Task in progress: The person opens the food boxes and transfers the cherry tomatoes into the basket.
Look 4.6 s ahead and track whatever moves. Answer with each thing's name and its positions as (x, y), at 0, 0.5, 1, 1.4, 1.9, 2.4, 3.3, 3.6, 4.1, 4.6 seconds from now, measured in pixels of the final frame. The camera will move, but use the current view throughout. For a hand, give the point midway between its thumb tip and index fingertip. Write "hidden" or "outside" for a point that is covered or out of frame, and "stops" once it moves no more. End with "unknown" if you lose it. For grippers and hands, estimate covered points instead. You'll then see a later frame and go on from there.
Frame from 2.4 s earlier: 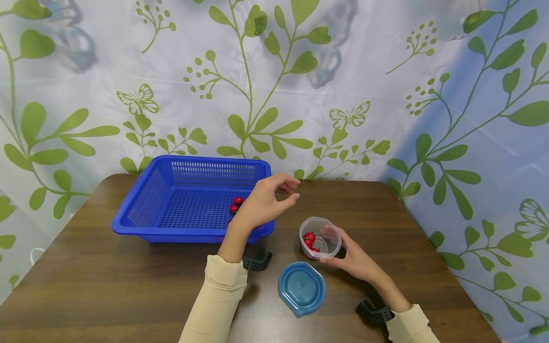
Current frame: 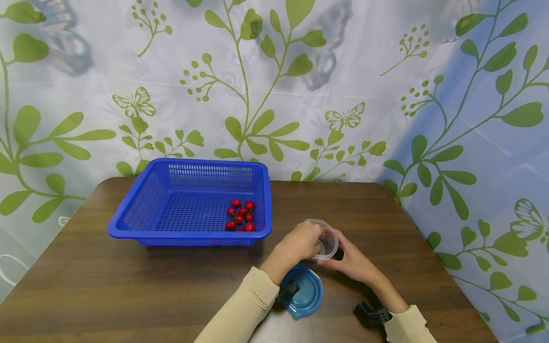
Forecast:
large red cherry tomato: hidden hidden hidden hidden (319, 236) (314, 225) (294, 208) (285, 204) (265, 199) (251, 196)
left hand: (326, 243) (326, 242) (330, 240) (336, 235) (333, 226) (326, 215) (305, 197) (296, 193) (275, 187) (258, 185)

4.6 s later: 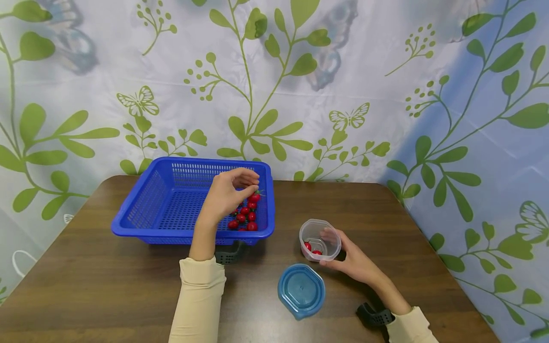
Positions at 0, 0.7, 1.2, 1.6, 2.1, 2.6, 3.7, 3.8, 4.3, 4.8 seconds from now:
large red cherry tomato: (255, 196) (236, 195) (226, 216) stops
left hand: (262, 185) (241, 183) (246, 183) (269, 187) (298, 200) (321, 219) (338, 250) (338, 251) (335, 253) (333, 251)

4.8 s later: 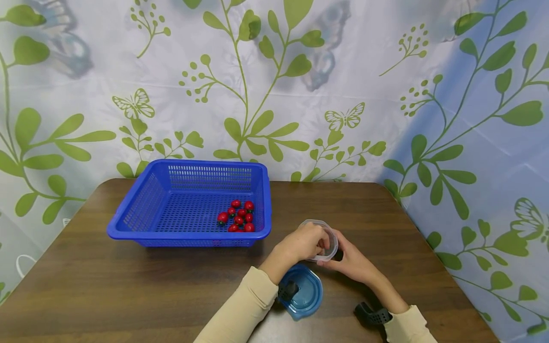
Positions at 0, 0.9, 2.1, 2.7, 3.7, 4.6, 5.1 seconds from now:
red cherry tomato: hidden (314, 243) (290, 217) (267, 205) (227, 199) (226, 224) (226, 224)
left hand: (330, 251) (329, 237) (302, 209) (277, 196) (234, 188) (249, 188) (281, 200)

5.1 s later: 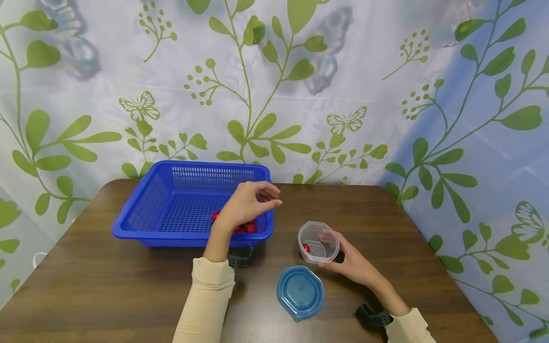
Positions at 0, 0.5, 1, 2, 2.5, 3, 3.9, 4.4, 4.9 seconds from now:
red cherry tomato: (306, 248) (306, 248) (306, 248) hidden hidden hidden (307, 232) (292, 216) (273, 207)
left hand: (283, 201) (304, 213) (320, 227) (325, 243) (325, 247) (324, 247) (319, 223) (303, 207) (282, 197)

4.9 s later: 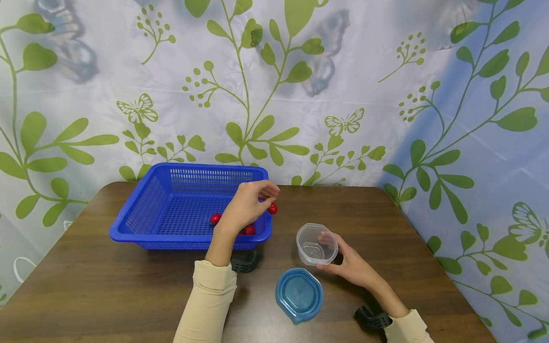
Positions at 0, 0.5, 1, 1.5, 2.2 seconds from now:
red cherry tomato: (272, 209) (255, 203) (242, 200) (233, 220) (233, 220)
left hand: (281, 198) (262, 192) (247, 189) stops

